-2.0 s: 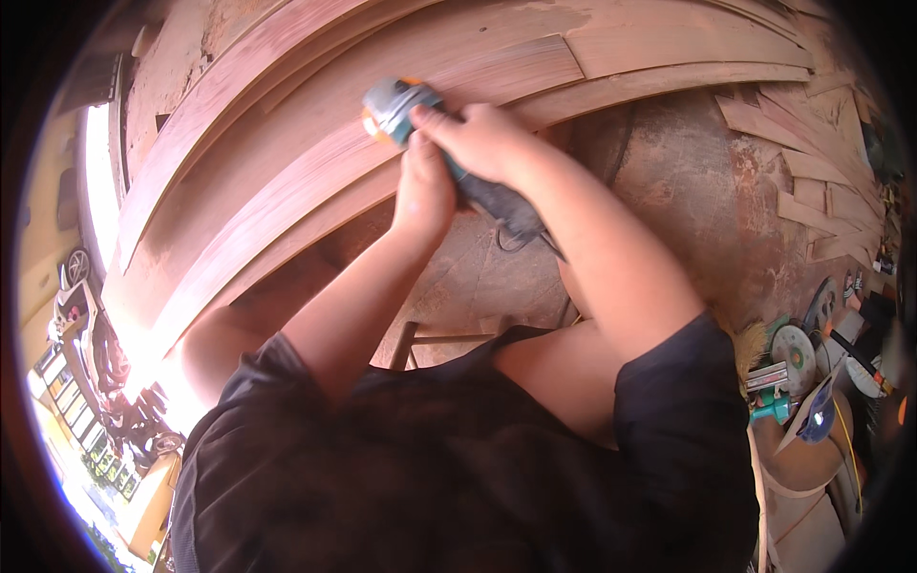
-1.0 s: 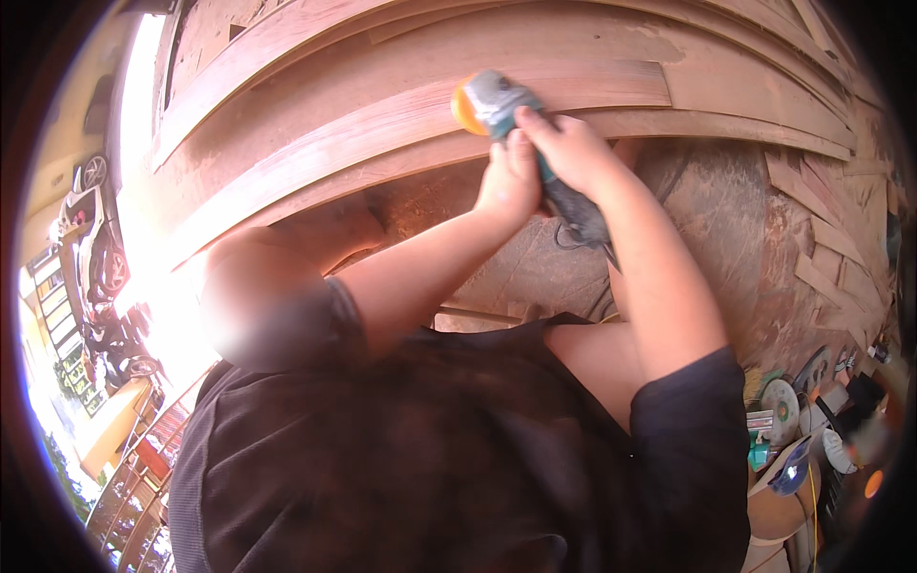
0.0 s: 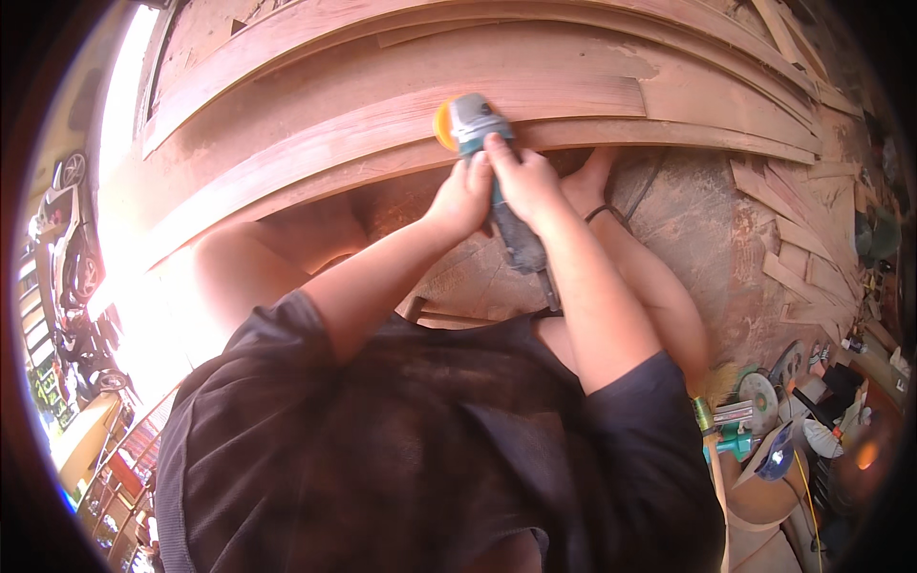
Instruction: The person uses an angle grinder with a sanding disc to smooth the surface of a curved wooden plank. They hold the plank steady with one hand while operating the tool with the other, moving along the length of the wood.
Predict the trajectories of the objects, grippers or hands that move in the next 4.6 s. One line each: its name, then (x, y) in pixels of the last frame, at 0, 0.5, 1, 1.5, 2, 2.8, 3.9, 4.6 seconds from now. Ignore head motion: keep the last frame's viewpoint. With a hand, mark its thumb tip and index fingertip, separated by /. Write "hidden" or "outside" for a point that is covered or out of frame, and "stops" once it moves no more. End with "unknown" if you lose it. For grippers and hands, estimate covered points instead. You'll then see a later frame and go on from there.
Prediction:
teal angle grinder with orange sanding disc: (497, 179) (706, 197) (755, 228) (774, 248) (759, 232) (758, 243) (762, 250) (754, 247)
curved pinkish wooden plank: (358, 133) (391, 122) (452, 69) (548, 75) (478, 71) (509, 76) outside outside
left hand: (487, 151)/(484, 170) (507, 165)/(495, 124) (281, 192)/(264, 143) (570, 105)/(561, 66) (414, 131)/(417, 83) (456, 133)/(446, 77) (471, 49)/outside outside
right hand: (487, 136)/(499, 161) (771, 195)/(709, 172) (802, 260)/(774, 211) (814, 288)/(792, 232) (802, 271)/(777, 217) (799, 283)/(780, 231) (801, 286)/(777, 235) (799, 274)/(773, 229)

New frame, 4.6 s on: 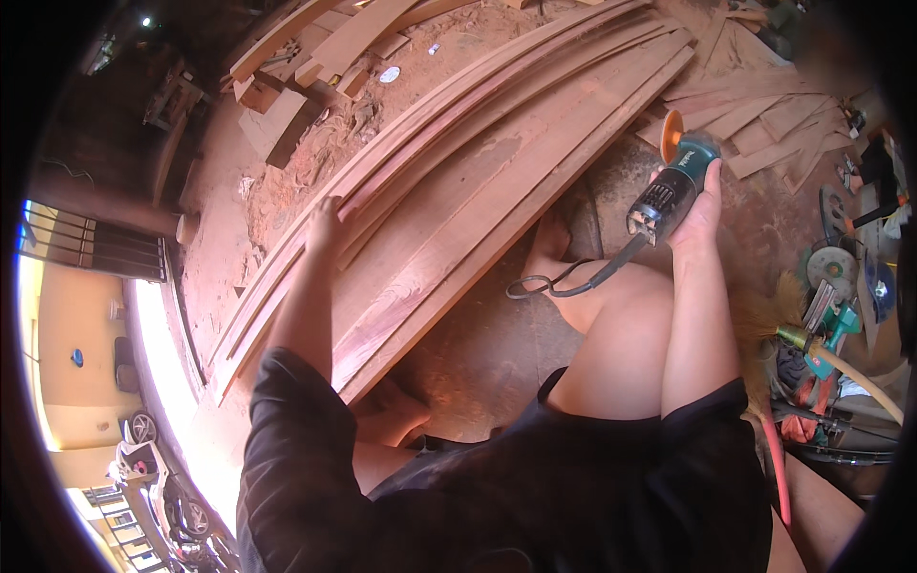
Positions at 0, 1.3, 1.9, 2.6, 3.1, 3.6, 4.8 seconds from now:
teal angle grinder with orange sanding disc: (672, 186) (692, 178) (668, 194) (676, 192) (702, 183) (705, 166) (699, 170)
curved pinkish wooden plank: (365, 160) (341, 206) stops
curved wooden plank with dark red patch: (470, 218) (468, 238) (484, 196) (449, 191) (437, 212) (427, 221) (437, 209)
left hand: (356, 209)/(337, 196) (429, 341)/(391, 319) (384, 323)/(368, 310) (347, 291)/(323, 287) (353, 288)/(325, 281) (429, 313)/(399, 287) (420, 285)/(403, 259)
right hand: (720, 160)/(671, 157) (718, 158)/(683, 147) (719, 179)/(675, 163) (721, 176)/(677, 163) (724, 163)/(690, 158) (726, 149)/(698, 143) (732, 153)/(684, 146)

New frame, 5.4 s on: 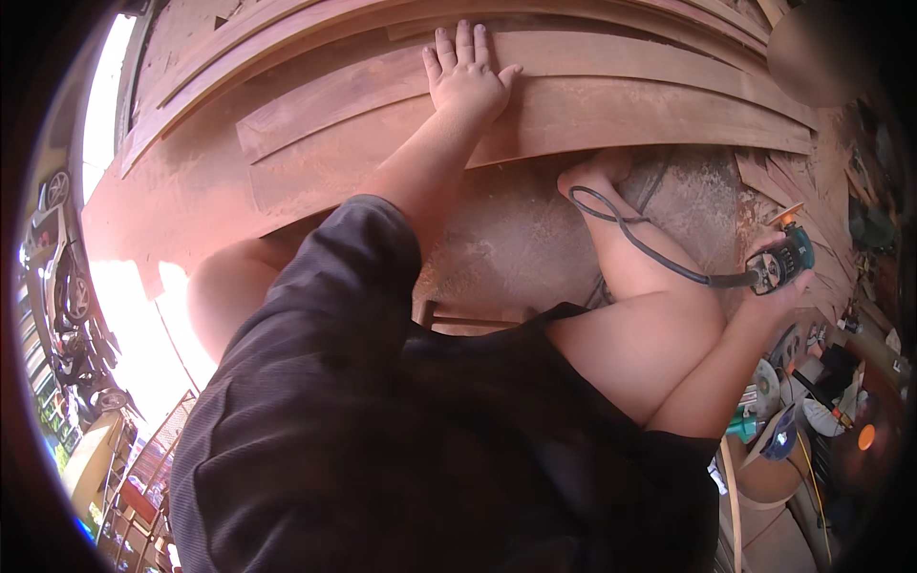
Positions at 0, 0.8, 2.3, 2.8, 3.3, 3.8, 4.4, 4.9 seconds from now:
teal angle grinder with orange sanding disc: (779, 258) (757, 238) (773, 232) (757, 151) (545, 97) (477, 156) (428, 169) (417, 164)
curved wooden plank with dark red patch: (537, 54) (631, 51) (565, 129) (491, 136) (546, 113) (536, 109) stops
left hand: (522, 68)/(489, 27) (455, 78)/(426, 21) (351, 147)/(297, 134) (314, 153)/(273, 156) (337, 143)/(295, 131) (455, 127)/(465, 158) (388, 148)/(420, 153) (381, 131)/(415, 146)
right hand: (812, 269)/(793, 232) (798, 261)/(772, 217) (810, 260)/(787, 213) (814, 176)/(758, 111) (600, 28)/(534, 49) (472, 108)/(471, 125) (396, 135)/(417, 152) (393, 121)/(412, 138)

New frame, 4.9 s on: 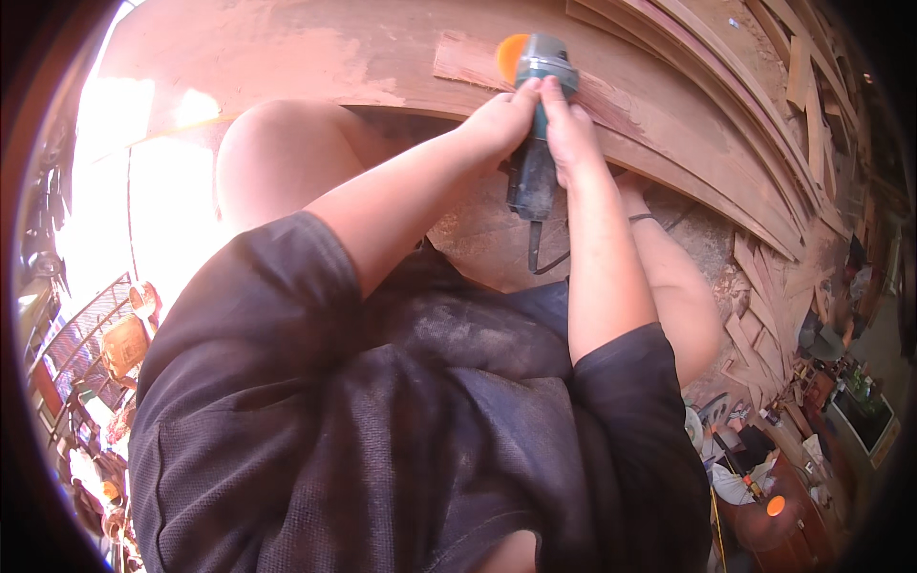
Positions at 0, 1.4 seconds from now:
teal angle grinder with orange sanding disc: (537, 123) (584, 142)
left hand: (537, 80)/(536, 108) (587, 97)/(567, 118)
right hand: (548, 79)/(532, 100) (599, 95)/(575, 114)

